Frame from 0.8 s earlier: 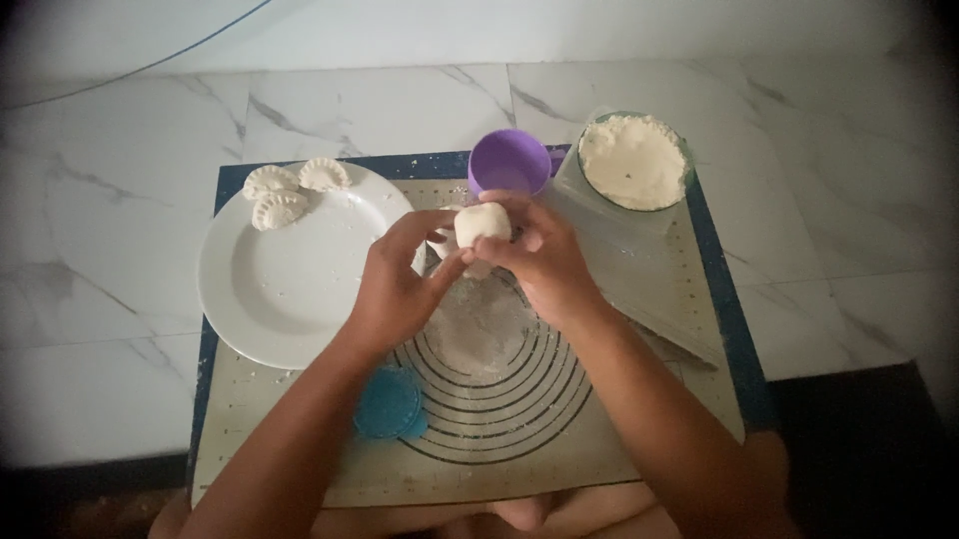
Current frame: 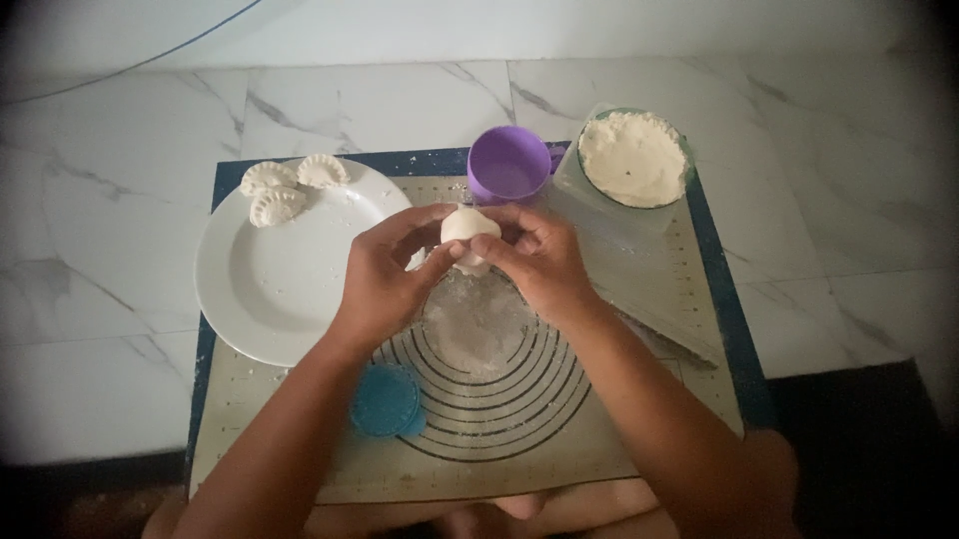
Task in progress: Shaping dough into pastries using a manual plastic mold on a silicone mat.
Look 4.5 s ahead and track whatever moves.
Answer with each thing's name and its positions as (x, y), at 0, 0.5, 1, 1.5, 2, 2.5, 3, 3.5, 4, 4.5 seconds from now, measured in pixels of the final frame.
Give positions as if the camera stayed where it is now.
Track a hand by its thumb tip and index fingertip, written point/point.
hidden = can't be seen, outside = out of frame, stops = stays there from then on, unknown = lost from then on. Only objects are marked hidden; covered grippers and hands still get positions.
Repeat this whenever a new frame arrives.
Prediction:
left hand: (462, 248)/(453, 209) (464, 249)/(453, 213) (474, 258)/(454, 208) (474, 269)/(454, 230) (474, 268)/(454, 229) (474, 260)/(448, 212) (471, 262)/(451, 219) (456, 242)/(451, 204) (459, 240)/(457, 212) (461, 244)/(460, 216)
right hand: (469, 242)/(469, 218) (466, 241)/(466, 227) (473, 233)/(477, 202) (468, 246)/(467, 239) (471, 243)/(472, 238) (473, 230)/(473, 229) (478, 231)/(477, 241) (467, 237)/(471, 210) (481, 238)/(484, 217) (474, 244)/(477, 225)

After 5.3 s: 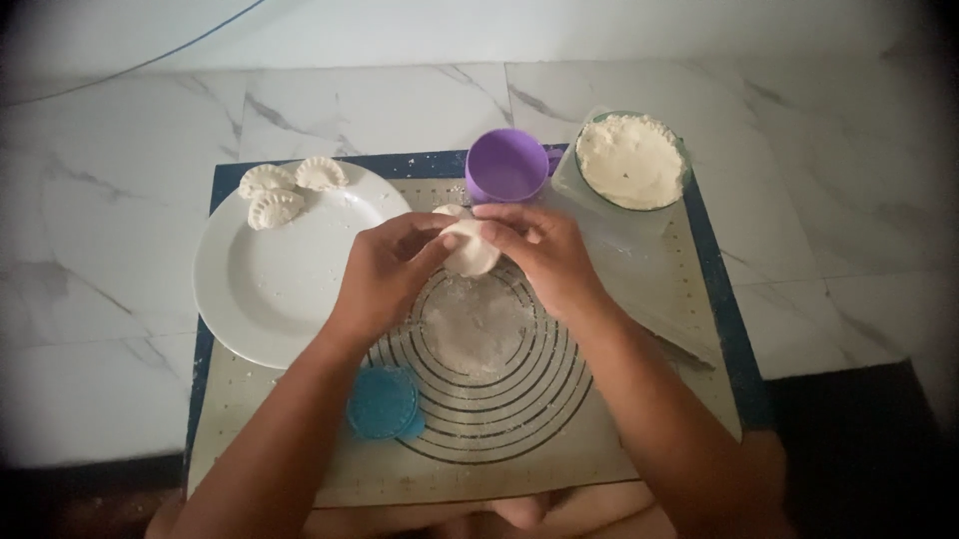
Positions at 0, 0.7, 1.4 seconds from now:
left hand: (454, 243)/(453, 226) (475, 246)/(467, 221) (467, 246)/(458, 221)

